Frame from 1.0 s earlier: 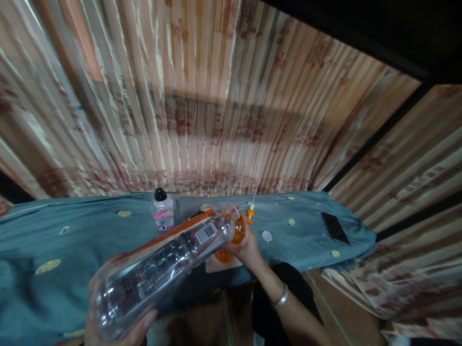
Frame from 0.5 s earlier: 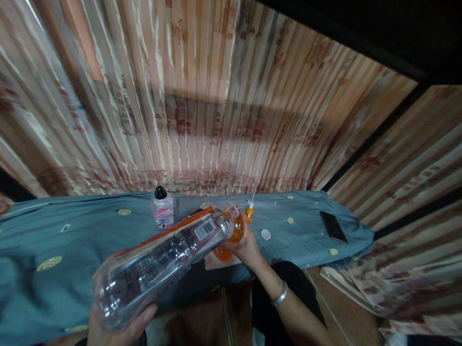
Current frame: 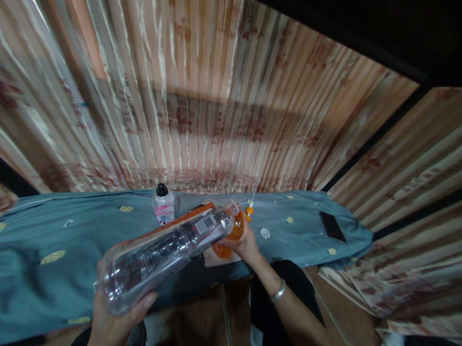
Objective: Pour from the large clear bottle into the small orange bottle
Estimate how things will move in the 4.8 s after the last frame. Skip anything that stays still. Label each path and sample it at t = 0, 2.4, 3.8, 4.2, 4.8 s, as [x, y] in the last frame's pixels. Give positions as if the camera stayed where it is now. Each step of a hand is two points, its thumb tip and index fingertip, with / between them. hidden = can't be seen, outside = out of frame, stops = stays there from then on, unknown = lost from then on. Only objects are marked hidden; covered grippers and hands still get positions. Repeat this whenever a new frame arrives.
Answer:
left hand: [154, 282]/[129, 245] [154, 283]/[124, 245] [157, 288]/[121, 241] [160, 288]/[122, 241] [157, 293]/[119, 244]

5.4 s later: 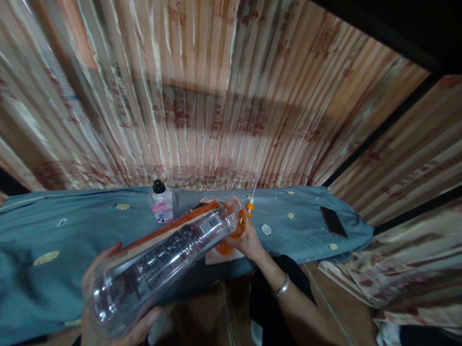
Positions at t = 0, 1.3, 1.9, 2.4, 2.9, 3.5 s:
right hand: [221, 237]/[232, 203] [220, 237]/[231, 205] [220, 238]/[233, 203] [221, 238]/[232, 205] [221, 237]/[228, 212] [220, 237]/[229, 208]

